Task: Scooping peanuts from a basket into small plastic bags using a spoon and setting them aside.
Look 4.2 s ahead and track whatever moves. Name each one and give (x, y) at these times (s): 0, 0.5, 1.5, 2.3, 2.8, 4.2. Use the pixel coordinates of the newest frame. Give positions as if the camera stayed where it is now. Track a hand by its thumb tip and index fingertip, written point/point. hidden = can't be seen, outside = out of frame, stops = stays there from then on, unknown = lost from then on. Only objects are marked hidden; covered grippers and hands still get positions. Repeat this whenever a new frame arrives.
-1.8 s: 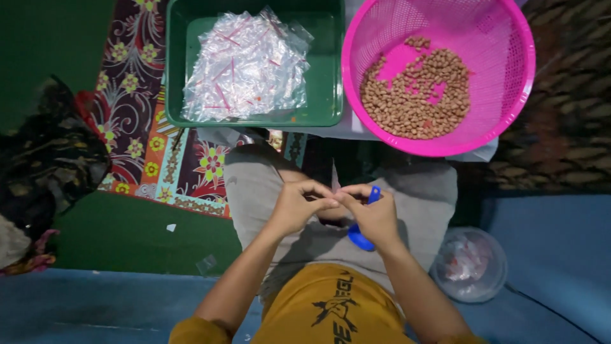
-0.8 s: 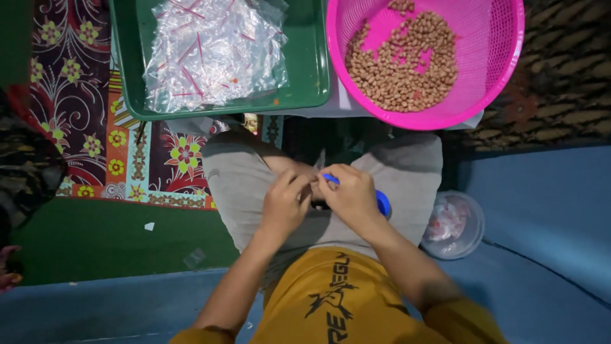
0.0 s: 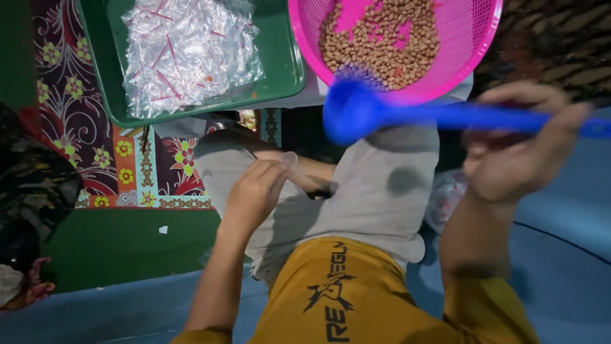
blue plastic spoon: (449, 115) (385, 41) (417, 37) (340, 134) (351, 145) (359, 170)
small clear plastic bag: (289, 162) (294, 166) (301, 169) (295, 132) (289, 121) (322, 178)
left hand: (284, 172)/(287, 170) (293, 176)/(292, 172) (303, 179)/(301, 174) (294, 138)/(276, 133) (293, 127)/(284, 126) (320, 171)/(321, 166)
right hand: (553, 109)/(481, 96) (400, 64)/(396, 47) (448, 56)/(435, 39) (382, 168)/(374, 152) (396, 207)/(383, 183) (327, 171)/(330, 163)

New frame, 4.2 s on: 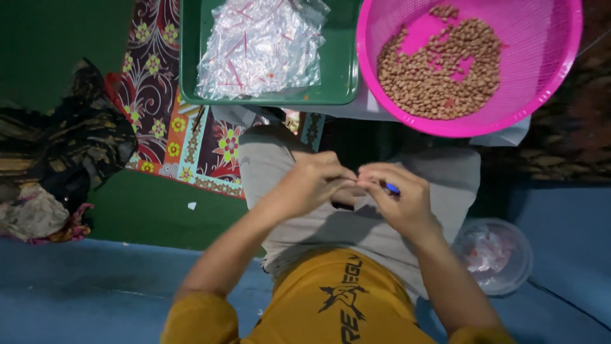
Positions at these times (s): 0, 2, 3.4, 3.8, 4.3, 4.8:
blue plastic spoon: (390, 188) (376, 146) (369, 129) (371, 130) (364, 133) (355, 143)
right hand: (358, 182)/(363, 175) (393, 130)/(387, 131) (393, 128)/(385, 136) (399, 130)/(392, 130) (399, 124)/(379, 127) (367, 148)/(353, 144)

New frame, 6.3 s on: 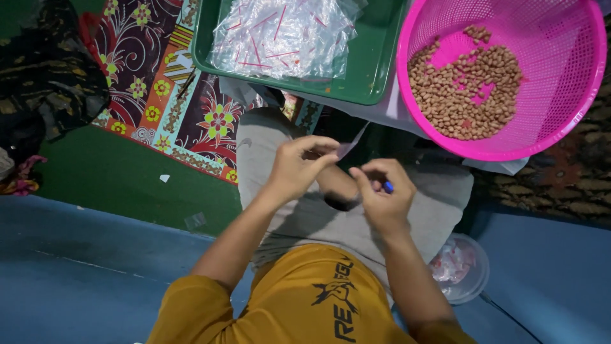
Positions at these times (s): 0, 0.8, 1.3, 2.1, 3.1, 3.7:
blue plastic spoon: (386, 186) (377, 197) (392, 182) (483, 91) (499, 99) (469, 133)
small clear plastic bag: (348, 145) (355, 164) (355, 180) (339, 161) (342, 160) (347, 144)
left hand: (337, 156)/(338, 142) (345, 168)/(346, 162) (338, 183)/(342, 179) (326, 167)/(330, 161) (335, 168)/(334, 160) (339, 148)/(338, 141)
right hand: (352, 165)/(365, 170) (352, 170)/(355, 165) (368, 179)/(369, 177) (500, 122)/(500, 106) (535, 140)/(525, 120) (531, 183)/(517, 165)

